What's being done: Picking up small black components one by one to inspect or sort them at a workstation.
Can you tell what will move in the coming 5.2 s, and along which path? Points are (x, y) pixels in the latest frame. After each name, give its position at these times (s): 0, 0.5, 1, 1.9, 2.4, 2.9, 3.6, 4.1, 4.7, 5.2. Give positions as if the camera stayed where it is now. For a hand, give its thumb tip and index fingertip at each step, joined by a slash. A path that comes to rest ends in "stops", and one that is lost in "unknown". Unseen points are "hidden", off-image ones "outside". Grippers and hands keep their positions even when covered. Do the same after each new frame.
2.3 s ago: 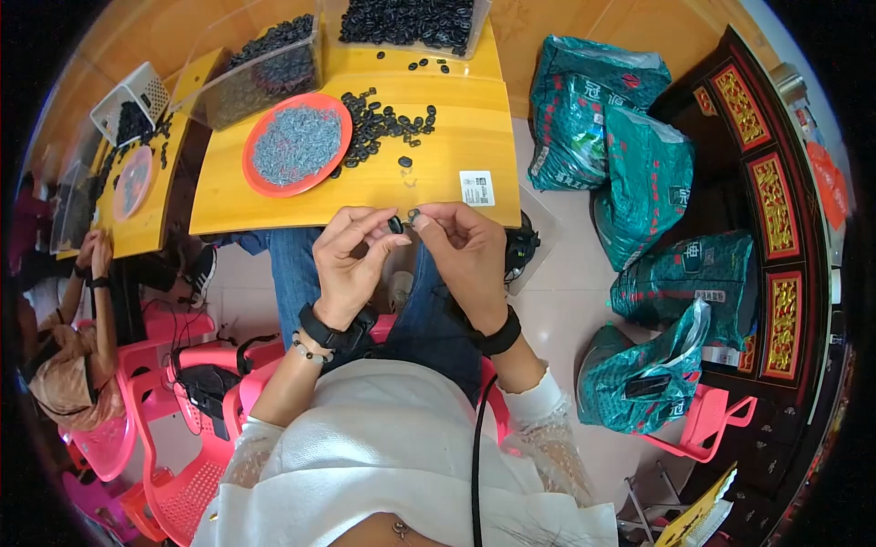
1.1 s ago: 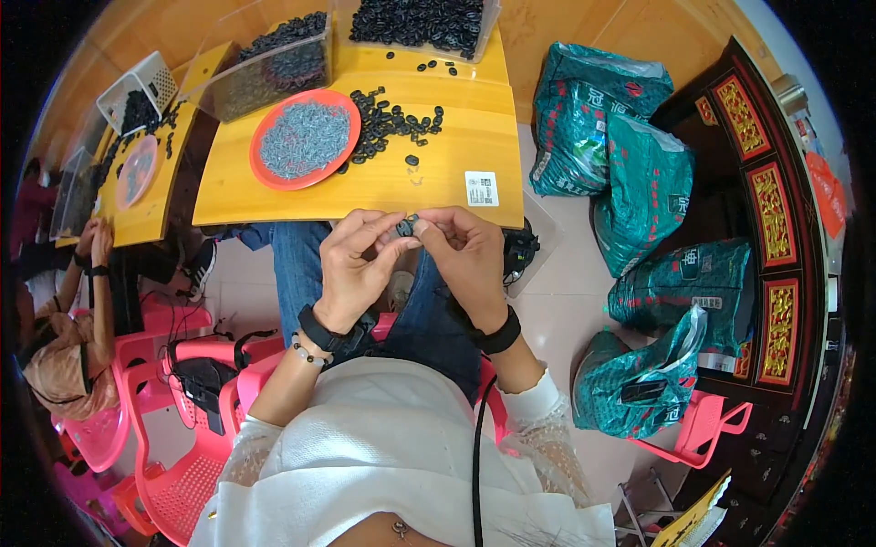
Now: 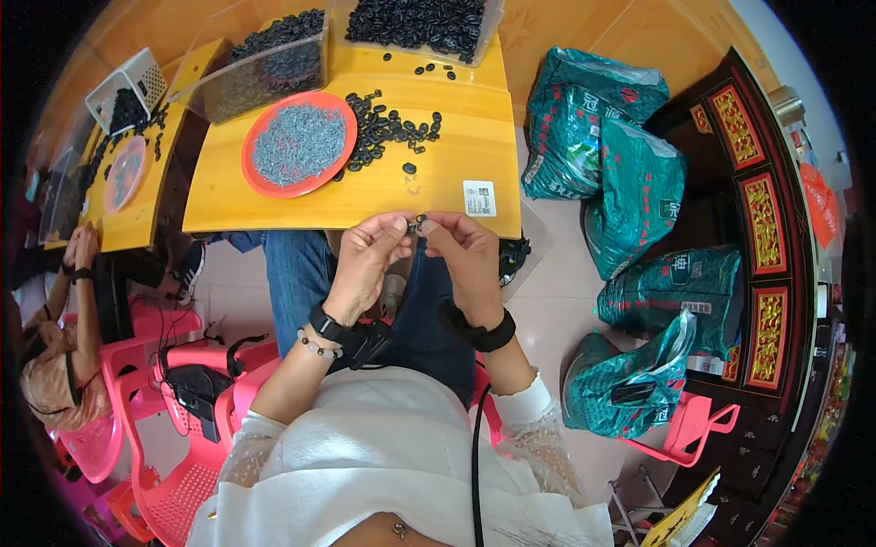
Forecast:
black oval plastic shell: (411, 230) (419, 243) (416, 252) (405, 249) (403, 247) (403, 249) (404, 254) (409, 264) stops
small black plastic insert: (420, 222) (423, 226) (421, 230) (431, 236) (423, 237) (421, 238) (411, 246) hidden hidden hidden
left hand: (397, 221)/(409, 217) (416, 245)/(429, 234) (417, 259)/(427, 241) (409, 263)/(405, 231) (401, 262)/(402, 232) (404, 264)/(403, 234) (403, 268)/(404, 237) (408, 277)/(411, 247) (406, 279)/(404, 252) (404, 280)/(400, 255)
right hand: (429, 227)/(426, 217) (434, 232)/(426, 223) (434, 234)/(426, 229) (439, 241)/(434, 231) (431, 243)/(429, 235) (428, 245)/(427, 235) (421, 254)/(418, 245) (427, 256)/(414, 256) (421, 260)/(415, 258) (419, 263)/(415, 260)

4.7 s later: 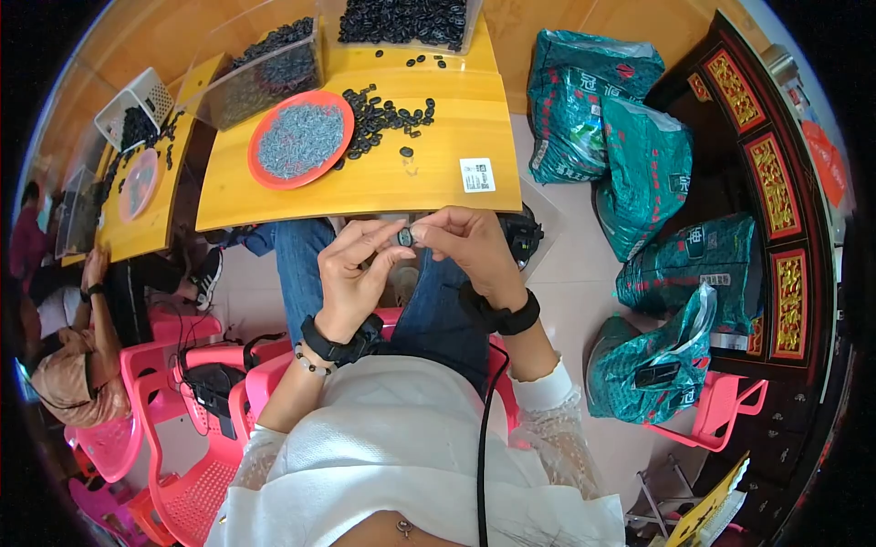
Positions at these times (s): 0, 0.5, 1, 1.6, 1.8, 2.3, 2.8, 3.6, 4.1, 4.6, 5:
black oval plastic shell: (405, 237) (401, 240) (402, 245) (410, 255) (407, 255) (411, 259) (405, 255) (387, 239) (392, 215) (267, 145) hidden
left hand: (405, 253)/(401, 225) (403, 253)/(397, 228) (401, 258)/(399, 234) (406, 266)/(410, 245) (401, 265)/(405, 243) (410, 270)/(409, 249) (397, 262)/(401, 243) (391, 254)/(377, 232) (395, 233)/(382, 205) (320, 216)/(338, 206) (319, 220)/(335, 212)
right hand: (419, 232)/(414, 232) (416, 235)/(413, 233) (417, 243)/(409, 236) (432, 250)/(402, 250) (428, 251)/(398, 252) (429, 255)/(402, 255) (424, 246)/(395, 252) (416, 227)/(396, 230) (401, 212)/(397, 201) (272, 138)/(267, 138) (269, 30)/(267, 41)

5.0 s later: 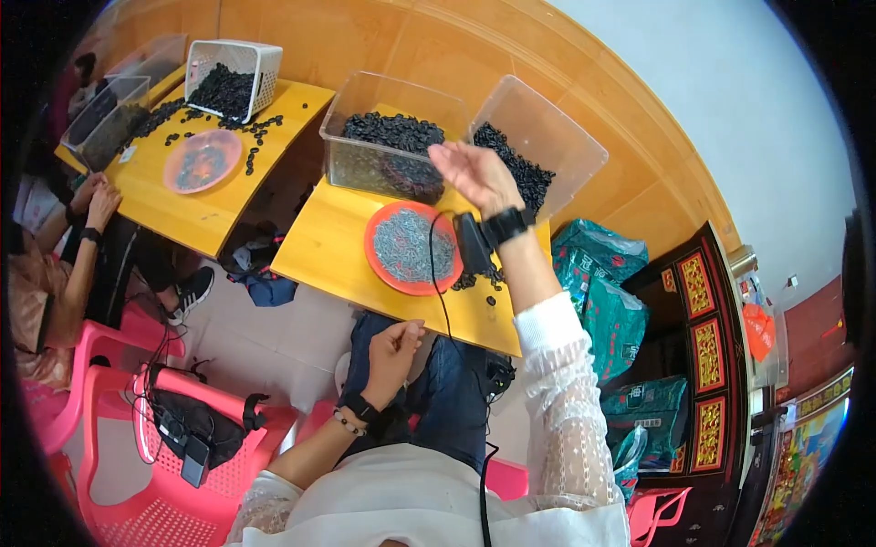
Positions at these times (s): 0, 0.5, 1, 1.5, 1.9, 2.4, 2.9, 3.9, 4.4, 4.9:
black oval plastic shell: (492, 300) (492, 300) (492, 300) (492, 300) (492, 300) (496, 297) (500, 293) (493, 329) (488, 332) (488, 340)
left hand: (415, 328)/(423, 324) (421, 334)/(431, 332) (421, 341)/(430, 345) (427, 351)/(433, 354) (425, 355)/(429, 358) (423, 358)/(426, 360) (435, 347)/(441, 346) (478, 329)/(480, 331) (473, 329)/(475, 337) (473, 336)/(473, 344)
right hand: (458, 145)/(443, 147) (526, 276)/(498, 267) (501, 334)/(497, 336) (509, 310)/(507, 309) (495, 303)/(495, 304) (486, 298)/(490, 297) (497, 294)/(500, 294) (499, 335)/(490, 326) (493, 340)/(486, 330) (485, 351)/(485, 332)

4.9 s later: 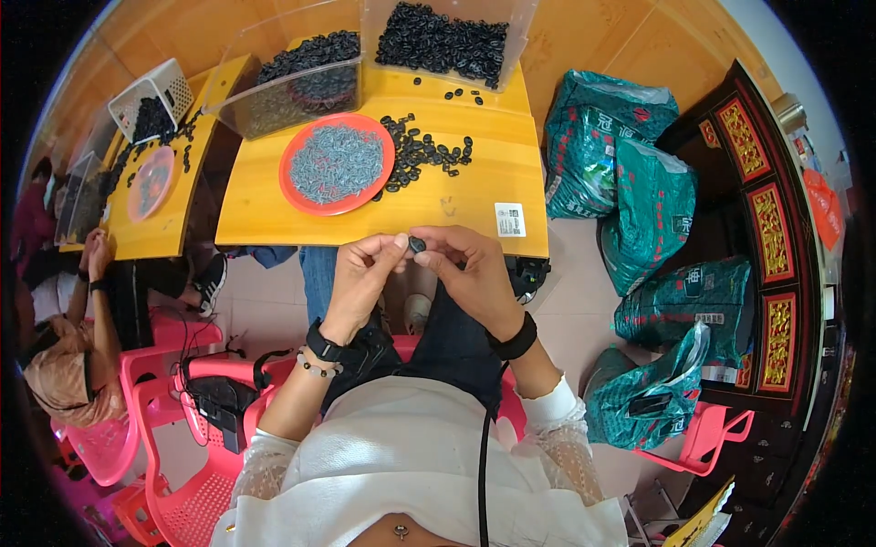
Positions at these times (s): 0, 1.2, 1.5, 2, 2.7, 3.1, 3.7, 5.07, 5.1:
black oval plastic shell: (416, 245) (424, 250) (430, 253) hidden hidden hidden (413, 245) (399, 246) (398, 246)
left hand: (402, 244)/(409, 251) (417, 251)/(427, 248) (424, 256)/(431, 248) (427, 266)/(428, 250) (425, 267)/(422, 251) (405, 249)/(422, 249) (399, 254)/(405, 241) (390, 255)/(392, 239) (390, 255)/(391, 240)
right hand: (421, 259)/(416, 235) (439, 258)/(434, 239) (440, 254)/(436, 243) (437, 250)/(434, 247) (438, 252)/(434, 244) (435, 249)/(435, 231) (427, 247)/(414, 235) (420, 251)/(409, 245) (419, 251)/(409, 246)

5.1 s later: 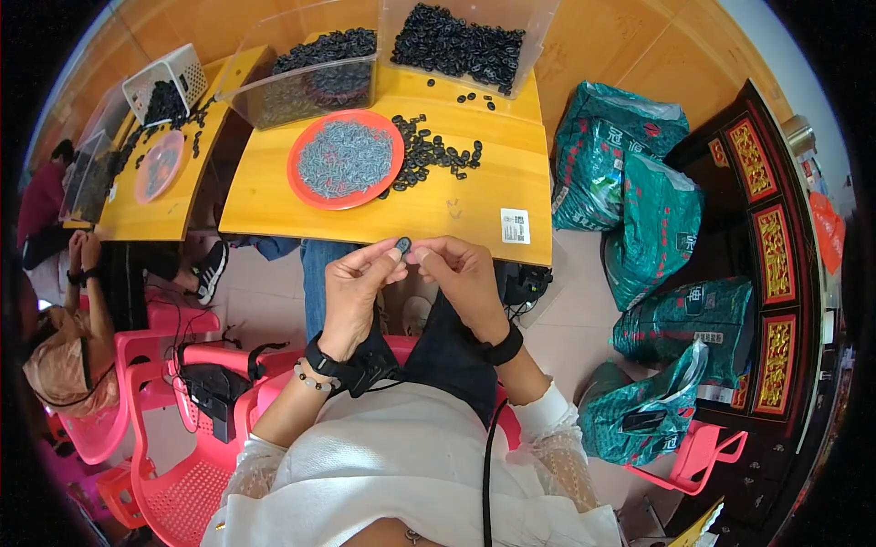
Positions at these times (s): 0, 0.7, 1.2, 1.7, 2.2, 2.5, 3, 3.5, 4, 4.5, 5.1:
black oval plastic shell: (402, 246) (406, 252) (406, 251) (412, 262) (409, 272) (405, 269) (430, 255) (421, 222) (418, 203) stops
small black plastic insert: hidden hidden hidden hidden hidden (445, 291) (459, 257) (469, 230) (458, 229) (445, 227) (441, 246)
left hand: (393, 255)/(396, 240) (398, 261)/(400, 251) (400, 261)/(403, 250) (407, 270)/(408, 251) (408, 273)/(409, 261) (400, 269)/(402, 258) (425, 259)/(428, 249) (419, 230)/(418, 226) (415, 219)/(409, 211) (430, 234)/(435, 233) (434, 249)/(434, 251)
right hand: (422, 252)/(413, 247) (417, 258)/(416, 257) (422, 257)/(419, 256) (426, 262)/(430, 265) (422, 272)/(425, 271) (422, 275)/(423, 269) (443, 253)/(442, 252) (477, 226)/(478, 224) (465, 228)/(463, 227) (452, 233)/(450, 227) (448, 248)/(444, 247)

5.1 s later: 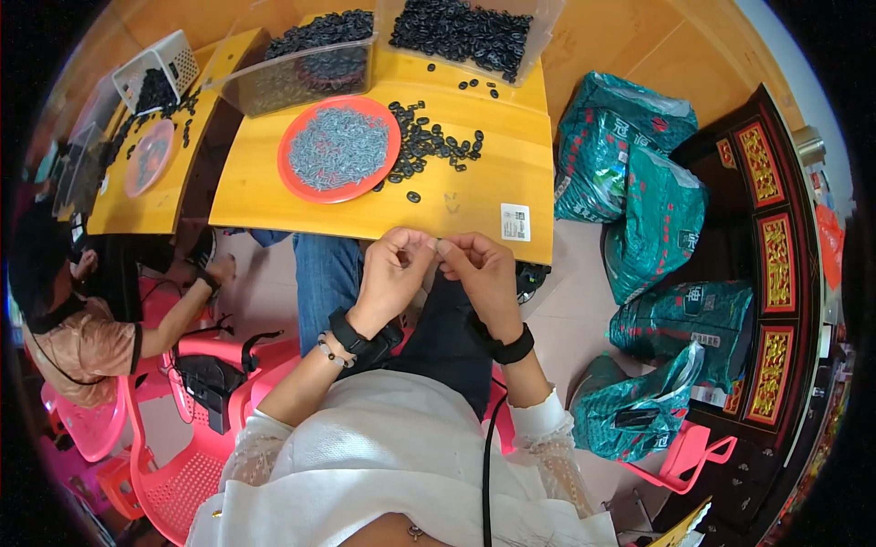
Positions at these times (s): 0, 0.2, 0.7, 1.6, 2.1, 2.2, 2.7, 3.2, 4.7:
small black plastic insert: (438, 243) (437, 243) (471, 242) (486, 247) (492, 224) (515, 210) (501, 207) (486, 207) (457, 251)
left hand: (430, 246)/(431, 248) (428, 246)/(427, 247) (364, 205)/(352, 188) (443, 214)/(443, 203) (436, 208)/(436, 205) (434, 206)/(434, 204) (435, 216)/(430, 218) (431, 226)/(428, 227) (442, 254)/(437, 255)
right hand: (445, 245)/(441, 244) (442, 244)/(440, 246) (477, 238)/(471, 243) (493, 244)/(489, 246) (498, 225)/(496, 226) (515, 217)/(514, 216) (511, 206)/(512, 201) (495, 207)/(497, 197) (466, 255)/(465, 252)

